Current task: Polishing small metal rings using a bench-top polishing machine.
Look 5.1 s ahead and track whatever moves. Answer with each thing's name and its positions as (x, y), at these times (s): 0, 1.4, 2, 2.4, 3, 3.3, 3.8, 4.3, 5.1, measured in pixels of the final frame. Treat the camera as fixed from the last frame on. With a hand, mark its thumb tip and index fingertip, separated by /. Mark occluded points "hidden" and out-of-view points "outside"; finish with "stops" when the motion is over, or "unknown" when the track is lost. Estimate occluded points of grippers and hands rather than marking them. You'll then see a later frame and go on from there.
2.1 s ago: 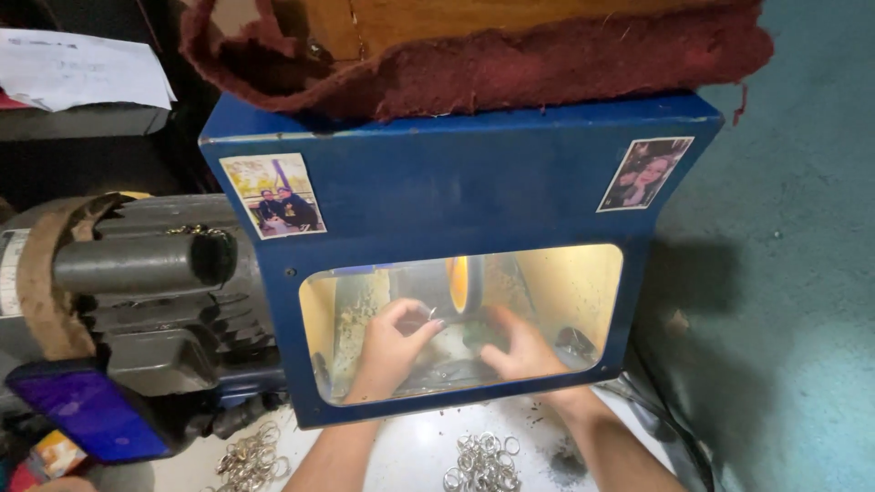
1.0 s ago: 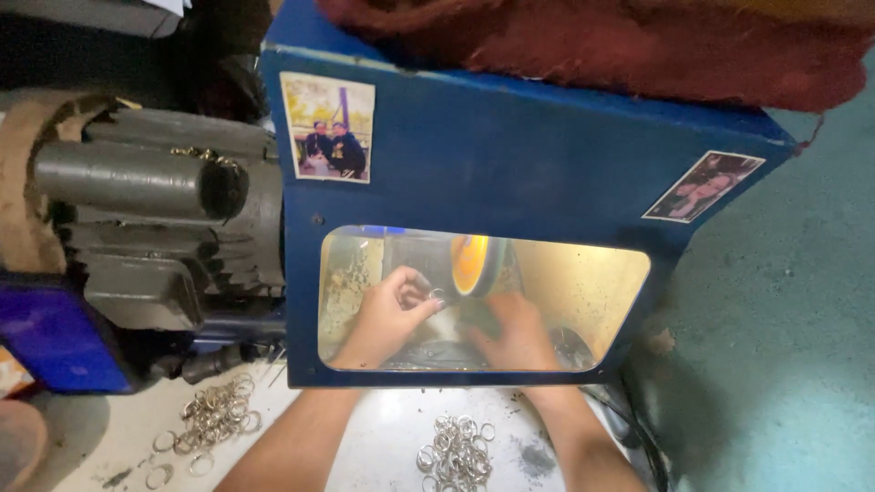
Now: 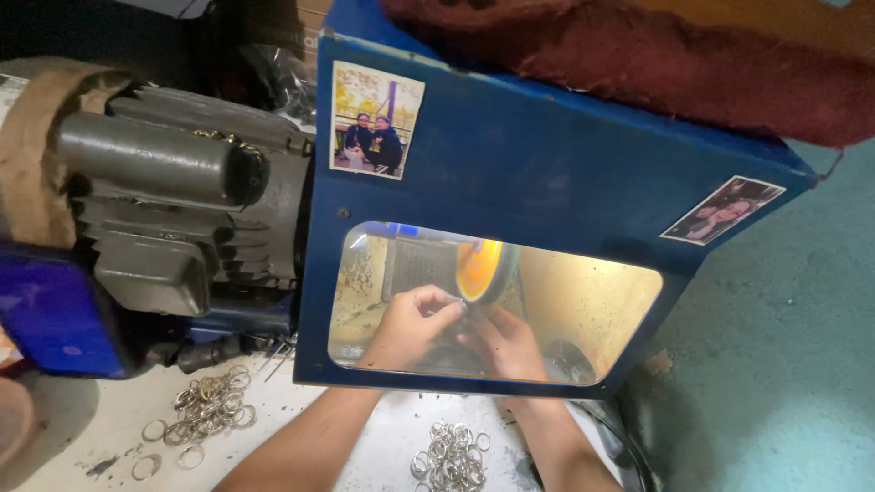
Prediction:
small silver ring: (462, 306) (462, 305) (470, 309) (465, 304) (462, 304) (470, 310) (476, 322) (466, 305) (471, 308)
left hand: (466, 307)/(462, 308) (470, 308)/(469, 312) (470, 313)/(467, 326) (467, 309)/(466, 317) (467, 308)/(471, 315) (472, 312)/(475, 317) (477, 330)/(471, 333) (470, 305)/(472, 321) (471, 314)/(473, 319)
right hand: (463, 307)/(465, 315) (469, 309)/(463, 304) (478, 313)/(469, 310) (474, 310)/(468, 300) (468, 310)/(464, 301) (473, 313)/(470, 303) (478, 329)/(476, 325) (470, 311)/(463, 309) (469, 312)/(462, 309)

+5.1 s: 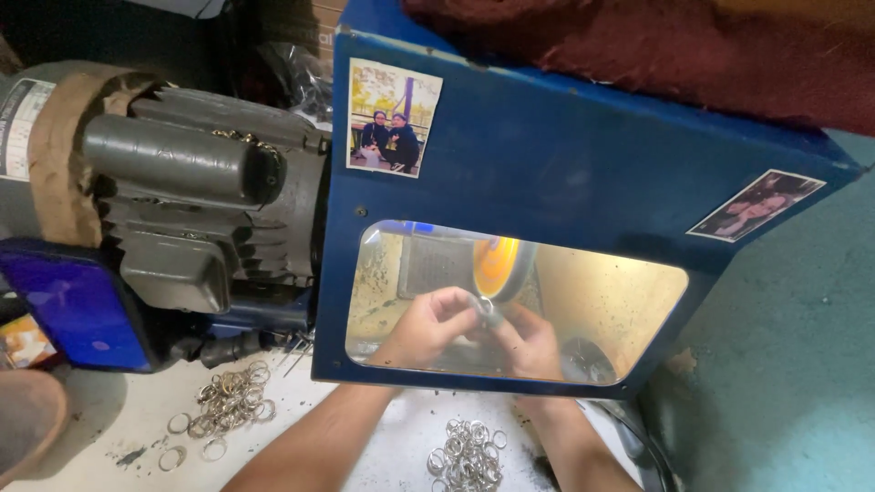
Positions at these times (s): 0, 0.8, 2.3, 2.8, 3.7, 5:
small silver ring: (485, 305) (485, 325) (475, 297) (456, 286) stops
green polishing compound block: hidden hidden hidden (488, 324) (478, 334) (522, 313)
left hand: (485, 312)/(487, 317) (482, 328)/(483, 318) (476, 304)/(480, 305) (455, 294)/(460, 298) (452, 294)/(450, 288) (451, 290)/(444, 276)
right hand: (483, 309)/(476, 306) (485, 330)/(478, 329) (479, 307)/(475, 307) (476, 330)/(471, 307) (465, 340)/(464, 310) (490, 323)/(512, 297)

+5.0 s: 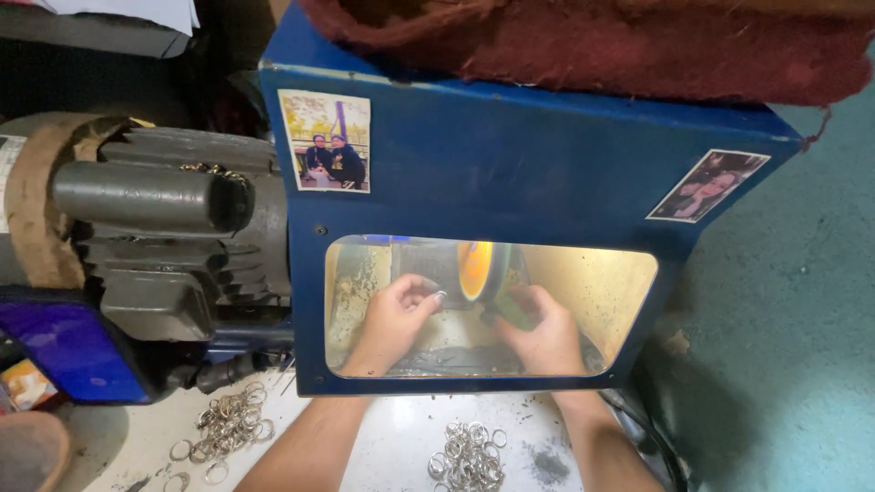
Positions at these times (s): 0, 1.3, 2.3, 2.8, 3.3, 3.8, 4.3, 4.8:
small silver ring: (440, 294) (471, 315) (471, 312) (465, 300) (464, 305) (468, 304) (468, 305) (472, 312)
left hand: (440, 295)/(433, 282) (466, 318)/(465, 324) (472, 315)/(473, 326) (469, 307)/(470, 317) (465, 311)/(469, 318) stops
right hand: (483, 324)/(504, 296) (471, 314)/(460, 314) (481, 316)/(476, 310) (474, 307)/(474, 307) (476, 310)/(467, 306) (474, 305)/(468, 302) (478, 310)/(468, 307) (477, 317)/(468, 308)

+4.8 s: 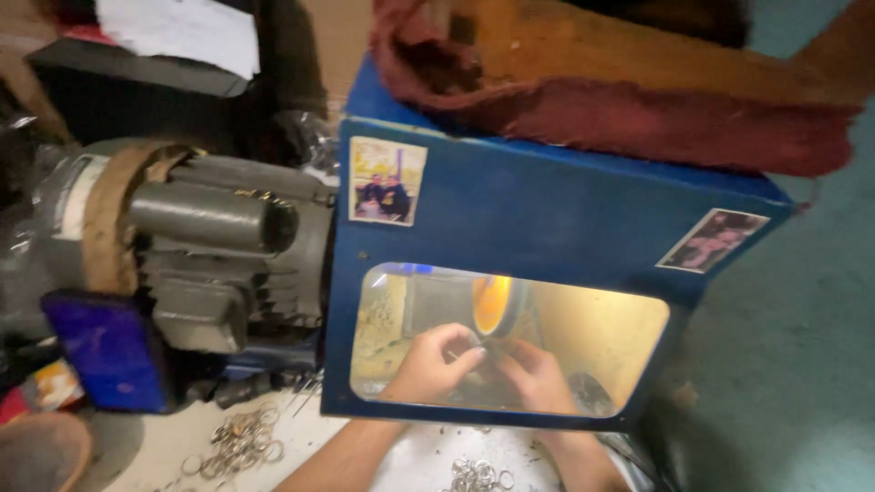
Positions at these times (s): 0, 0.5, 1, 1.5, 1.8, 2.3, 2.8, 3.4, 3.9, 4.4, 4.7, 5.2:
right hand: (489, 352)/(480, 343) (491, 344)/(483, 338) (488, 343)/(483, 344) (493, 354)/(489, 344) (486, 340)/(479, 343) (492, 344)/(488, 346) (495, 349)/(493, 352) (493, 357)/(490, 354) (488, 345)/(481, 348) (487, 368)/(492, 364) (487, 368)/(491, 363) (493, 351)/(494, 345)

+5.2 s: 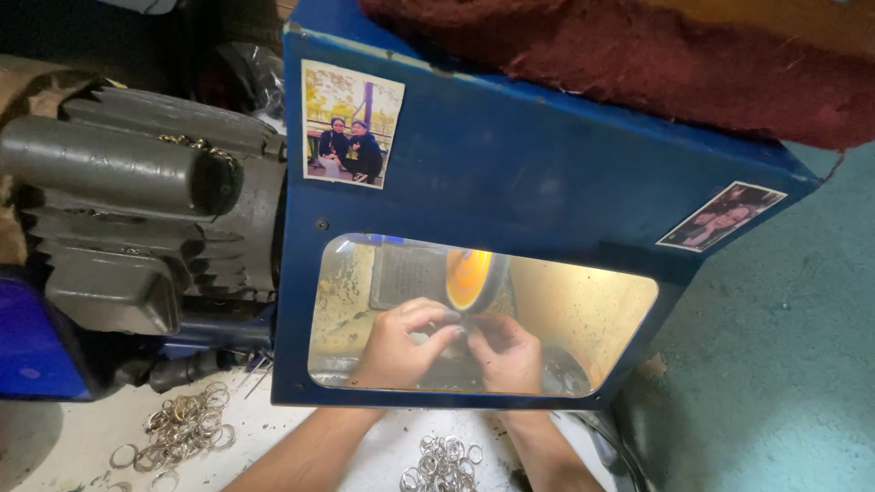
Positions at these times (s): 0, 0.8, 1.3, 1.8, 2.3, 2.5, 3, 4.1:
left hand: (459, 331)/(460, 322) (459, 329)/(464, 322) (470, 338)/(474, 329) (462, 331)/(467, 325) (462, 333)/(464, 323) (461, 332)/(463, 321) (474, 345)/(469, 335) (466, 330)/(464, 322)
right hand: (464, 326)/(466, 319) (470, 328)/(470, 320) (473, 337)/(479, 329) (470, 332)/(475, 324) (467, 330)/(471, 323) (468, 330)/(471, 324) (471, 346)/(475, 340) (462, 330)/(464, 320)

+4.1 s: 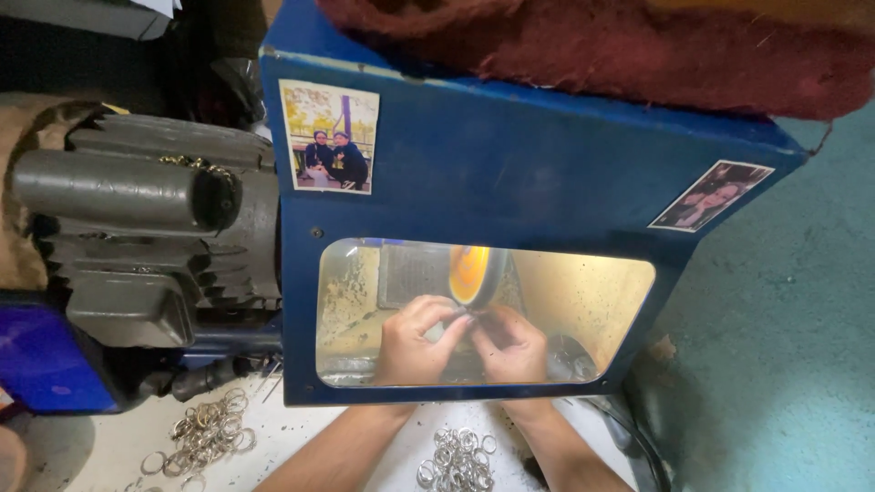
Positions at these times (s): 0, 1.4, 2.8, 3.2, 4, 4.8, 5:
right hand: (467, 320)/(469, 310) (476, 323)/(477, 311) (482, 321)/(516, 335) (482, 324)/(517, 335) (466, 330)/(470, 322) (476, 322)/(476, 315) (472, 318)/(474, 310)

